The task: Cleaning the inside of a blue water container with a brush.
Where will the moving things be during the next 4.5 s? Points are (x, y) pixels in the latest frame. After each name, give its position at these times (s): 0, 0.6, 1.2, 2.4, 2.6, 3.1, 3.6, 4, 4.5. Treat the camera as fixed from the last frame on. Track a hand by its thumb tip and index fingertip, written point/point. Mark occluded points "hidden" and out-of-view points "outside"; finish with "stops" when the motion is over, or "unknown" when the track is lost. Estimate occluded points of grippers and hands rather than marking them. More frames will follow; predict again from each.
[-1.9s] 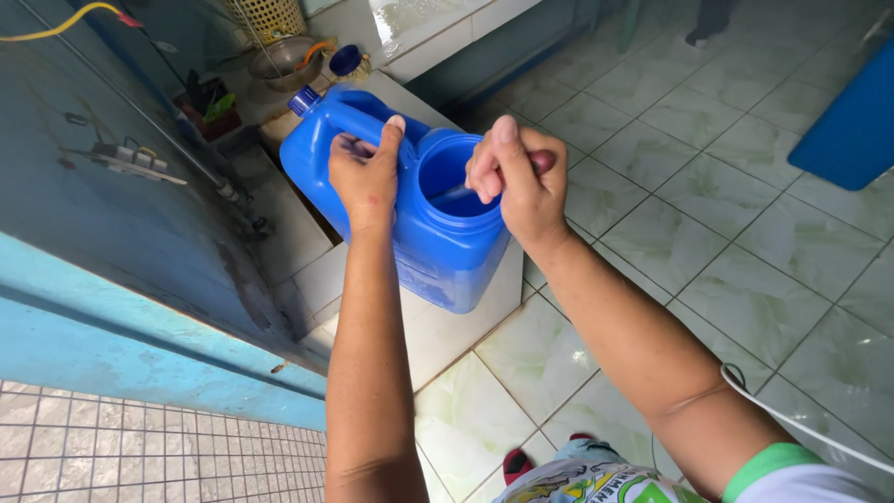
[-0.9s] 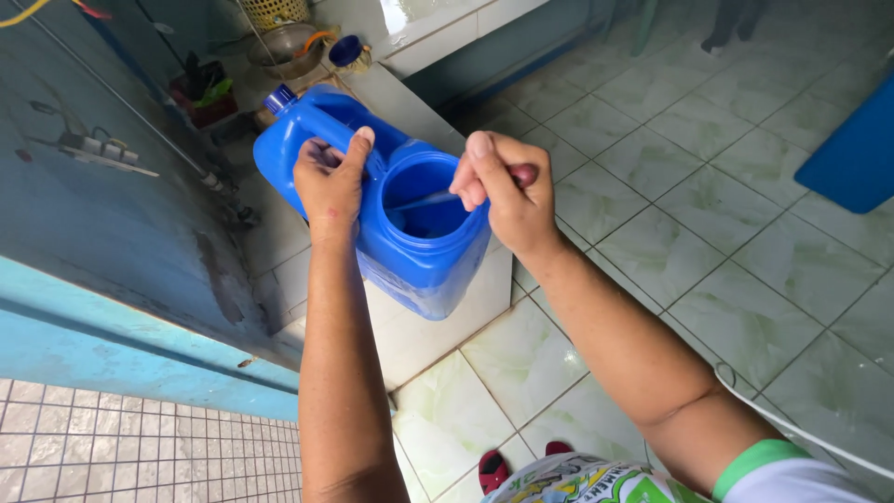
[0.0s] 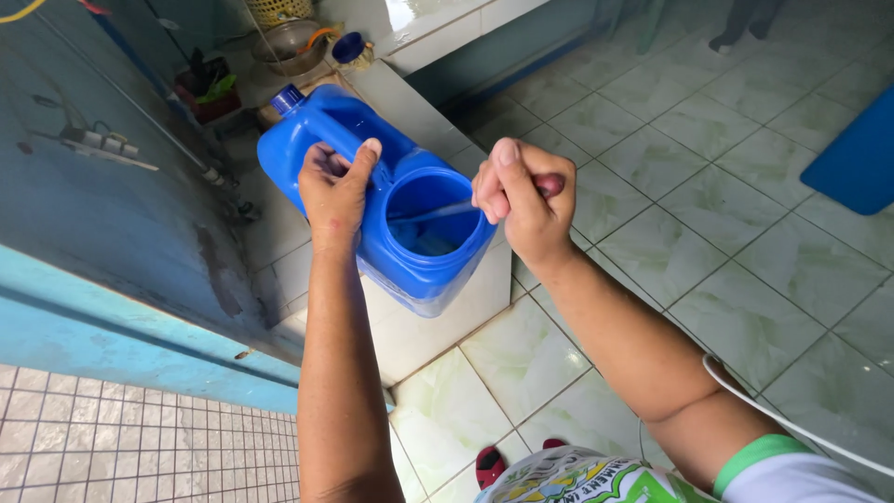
blue plastic water container: (377, 198) (378, 198) (376, 199) (376, 198) (373, 198) (382, 203) (383, 207) (380, 201) (349, 183)
long brush with dark red handle: (464, 208) (444, 201) (432, 193) (419, 204) (465, 212) (480, 208) (486, 207) (451, 201) (419, 248)
left hand: (373, 142)/(353, 150) (374, 139)/(354, 149) (375, 138)/(355, 146) (374, 133)/(355, 143) (367, 131)/(348, 139) (369, 129)/(349, 143) (373, 136)/(355, 145) (377, 134)/(355, 145) (353, 135)/(333, 134)
right hand: (505, 145)/(497, 201) (477, 160)/(472, 202) (448, 141)/(444, 188) (436, 175)/(446, 206) (470, 161)/(481, 196) (493, 137)/(499, 184) (492, 115)/(482, 152) (457, 109)/(442, 127) (493, 219)/(461, 244)

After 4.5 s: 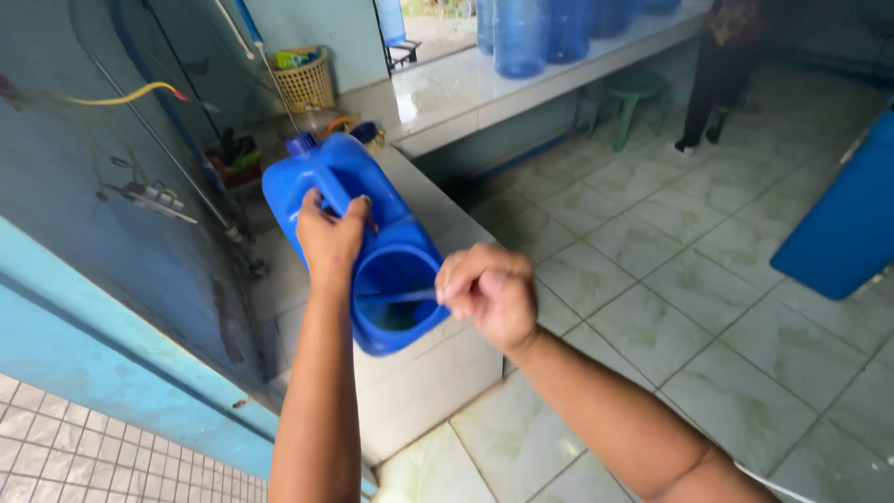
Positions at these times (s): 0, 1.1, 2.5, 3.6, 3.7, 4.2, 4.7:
blue plastic water container: (356, 240) (353, 221) (317, 228) (338, 227) (339, 225) (338, 221) (326, 222)
long brush with dark red handle: (423, 295) (393, 284) (392, 302) (414, 303) (412, 301) (419, 285) (399, 290)
left hand: (364, 199)/(346, 197) (363, 174)/(340, 175) (315, 168)/(312, 177) (342, 162)/(339, 174) (342, 161)/(338, 172) (345, 161)/(338, 171) (337, 165)/(332, 176)
right hand: (489, 272)/(460, 294) (447, 318)/(432, 332) (447, 311)/(432, 333) (452, 339)/(445, 352) (443, 342)/(437, 350) (459, 314)/(449, 329) (411, 320)/(411, 329)

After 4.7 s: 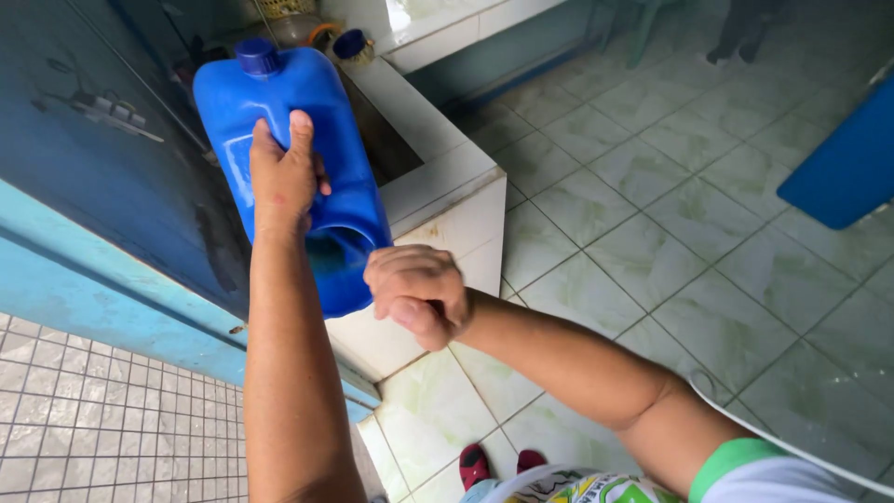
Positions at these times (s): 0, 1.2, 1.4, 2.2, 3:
blue plastic water container: (296, 175) (410, 181) (427, 159) (429, 141) (446, 137)
long brush with dark red handle: (374, 268) (397, 277) (415, 236) (407, 177) (431, 240)
left hand: (303, 105)/(299, 117) (473, 130)/(438, 132) (442, 100)/(418, 94) (354, 164)/(341, 122) (377, 195)/(361, 134)
right hand: (389, 305)/(390, 312) (367, 279)/(383, 274) (374, 227)/(393, 231) (370, 160)/(389, 169) (394, 237)/(415, 239)

